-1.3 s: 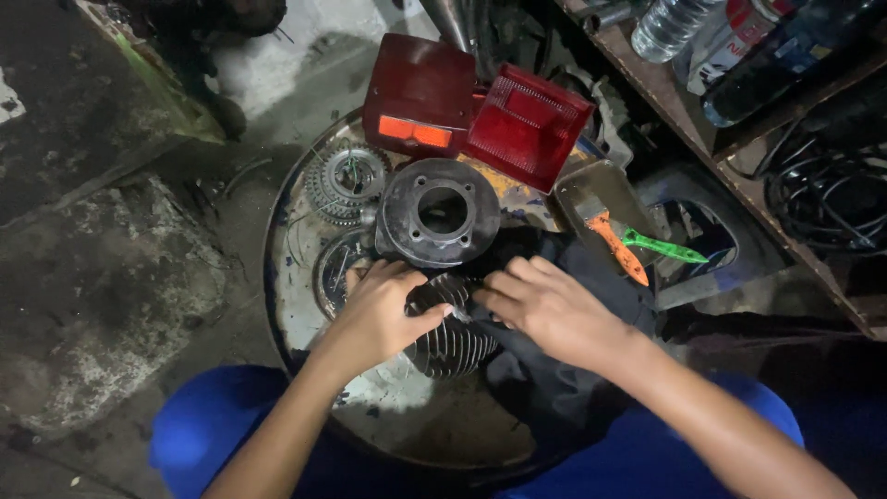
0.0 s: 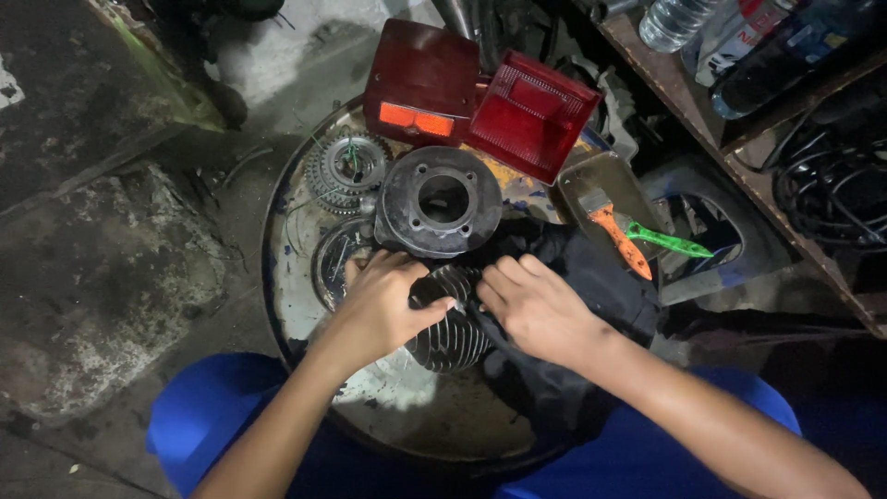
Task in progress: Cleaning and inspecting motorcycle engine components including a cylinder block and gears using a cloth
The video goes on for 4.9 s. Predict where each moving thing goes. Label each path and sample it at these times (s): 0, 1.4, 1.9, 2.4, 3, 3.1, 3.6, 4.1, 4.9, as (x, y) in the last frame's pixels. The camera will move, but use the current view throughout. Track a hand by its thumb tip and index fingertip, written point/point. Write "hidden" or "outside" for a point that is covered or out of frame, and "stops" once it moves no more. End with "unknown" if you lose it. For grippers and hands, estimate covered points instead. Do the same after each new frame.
finned metal cylinder head with spark plug: (446, 319) (451, 322) (450, 322) (450, 325) (450, 326) (451, 326) (458, 324) stops
left hand: (459, 306)/(430, 284) (462, 309)/(430, 290) (449, 312)/(423, 294) (461, 311)/(428, 302) (461, 315)/(430, 300) (461, 316)/(430, 300) (457, 313)/(428, 299) (464, 315)/(432, 300) (471, 321)/(435, 303)
right hand: (483, 301)/(492, 300) (486, 301)/(497, 301) (498, 309)/(511, 302) (479, 310)/(491, 305) (488, 309)/(497, 302) (498, 309)/(503, 303) (531, 299)/(534, 289) (497, 319)/(503, 306) (493, 311)/(504, 316)

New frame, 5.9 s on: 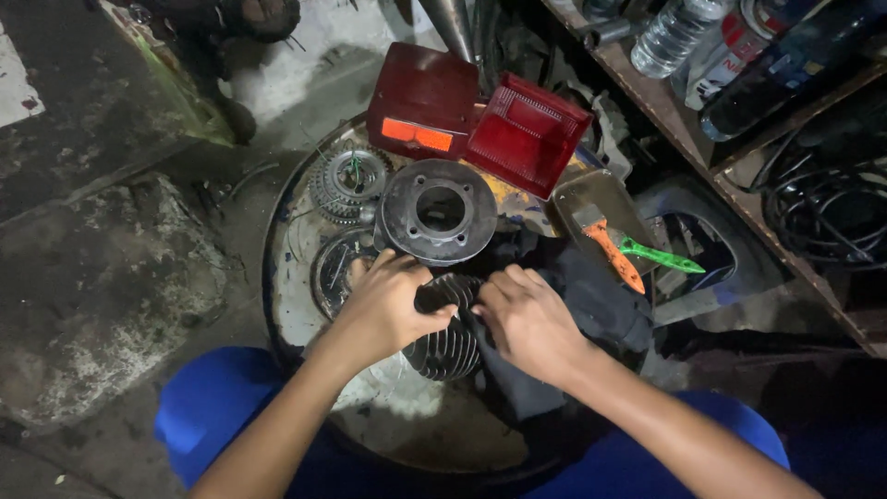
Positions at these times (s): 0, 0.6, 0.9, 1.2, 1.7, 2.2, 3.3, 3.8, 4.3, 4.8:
finned metal cylinder head with spark plug: (445, 328) (445, 328) (446, 330) (451, 311) (447, 305) stops
black cloth: (563, 333) (559, 330) (560, 331) (557, 328) (553, 328) (553, 327) (545, 332) (553, 325) (548, 318) (550, 318)
left hand: (453, 315)/(424, 302) (456, 315)/(426, 298) (462, 318)/(432, 297) (455, 324)/(429, 294) (447, 315)/(420, 281) stops
right hand: (477, 307)/(490, 311) (483, 324)/(489, 309) (482, 321)/(490, 311) (486, 314)/(492, 310) (480, 317)/(484, 300) (475, 312)/(479, 303) (543, 291)/(547, 281) (482, 317)/(482, 309) (485, 331)/(486, 323) (473, 314)/(478, 306)

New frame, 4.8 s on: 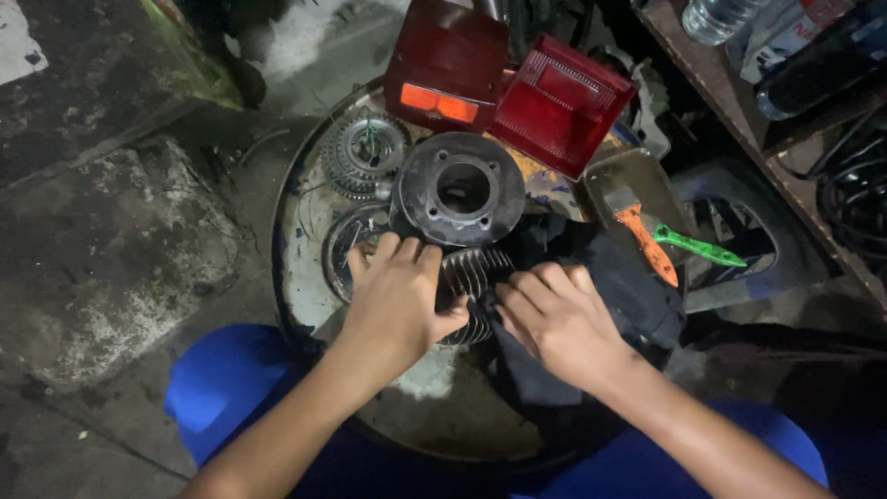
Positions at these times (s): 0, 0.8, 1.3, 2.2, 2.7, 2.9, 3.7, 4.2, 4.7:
right hand: (496, 306)/(501, 296) (532, 276)/(530, 269) (507, 302)/(503, 284) (507, 309)/(514, 284) (502, 311)/(513, 315) (504, 322)/(508, 320) (497, 299)/(506, 298) (557, 267)/(562, 254) (520, 304)/(520, 309)

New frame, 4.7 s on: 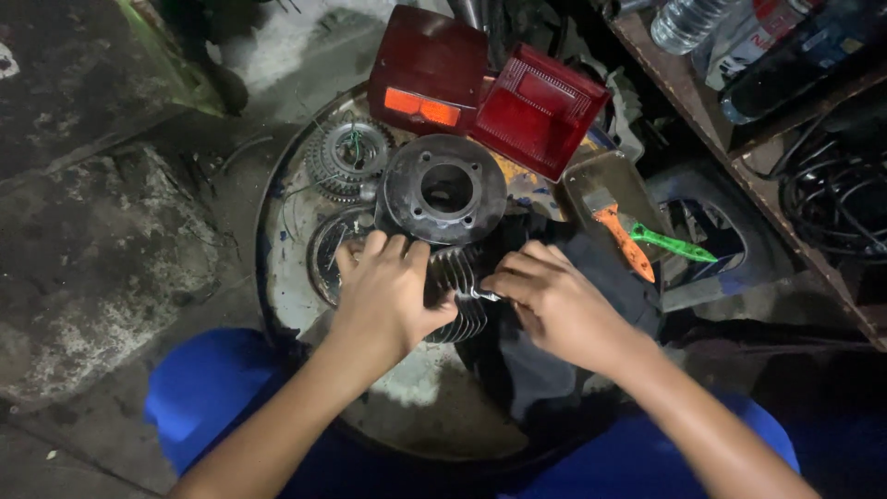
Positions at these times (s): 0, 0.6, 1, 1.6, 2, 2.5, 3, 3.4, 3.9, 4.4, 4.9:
right hand: (504, 297)/(504, 302) (507, 302)/(499, 308) (524, 281)/(517, 277) (501, 304)/(504, 318) (607, 284)/(555, 276) (548, 282)/(525, 275) (513, 323)/(508, 293) (503, 326)/(498, 308) (496, 306)/(498, 294) (527, 274)/(537, 263) (556, 282)/(556, 273)

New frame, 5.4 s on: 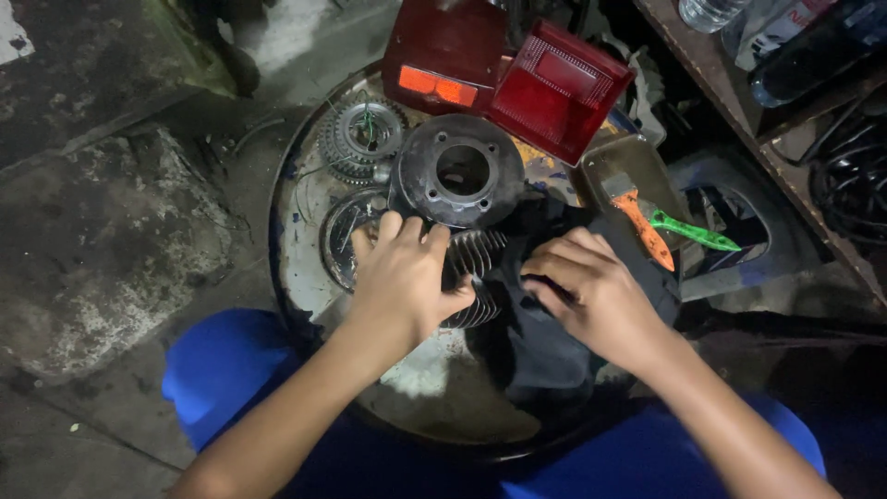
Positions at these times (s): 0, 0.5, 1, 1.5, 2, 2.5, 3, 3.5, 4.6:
right hand: (526, 285)/(516, 272) (503, 299)/(516, 276) (520, 294)/(527, 274) (515, 318)/(511, 289) (507, 292)/(507, 268) (498, 277)/(505, 273) (570, 254)/(574, 243) (503, 285)/(502, 268) (504, 286)/(507, 280)

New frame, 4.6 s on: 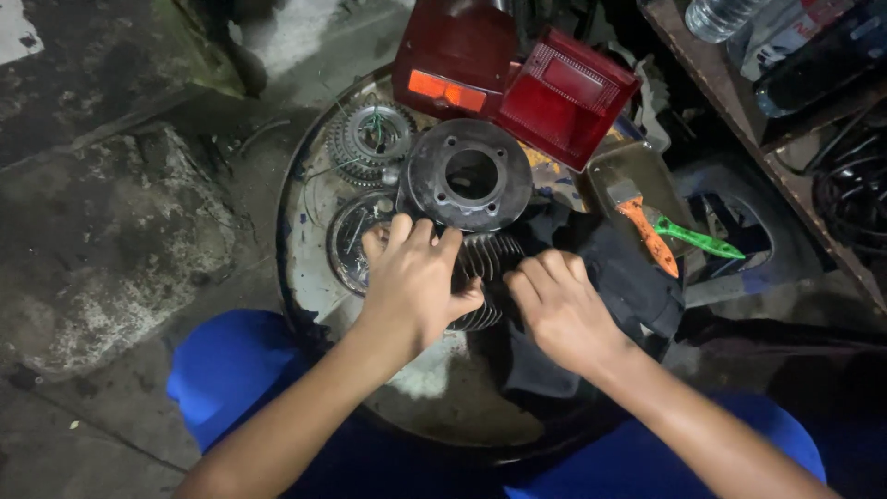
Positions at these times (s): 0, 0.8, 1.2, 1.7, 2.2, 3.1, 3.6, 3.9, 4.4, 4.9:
finned metal cylinder head with spark plug: (477, 280) (478, 283) (481, 285) (501, 295) (496, 301) (485, 294) (515, 294) (524, 304) stops
left hand: (476, 286)/(451, 242) (479, 293)/(451, 252) (487, 297)/(452, 256) (505, 317)/(479, 288) (497, 324)/(478, 290) (473, 304)/(458, 282) (518, 349)/(508, 293) (536, 378)/(546, 314) (533, 358)/(534, 276) (511, 372)/(489, 263)
right hand: (511, 292)/(514, 286) (515, 291)/(513, 285) (526, 295)/(522, 282) (544, 298)/(545, 287) (545, 299)/(549, 306) (531, 286)/(541, 298) (555, 287)/(553, 280) (581, 293)/(568, 282) stops

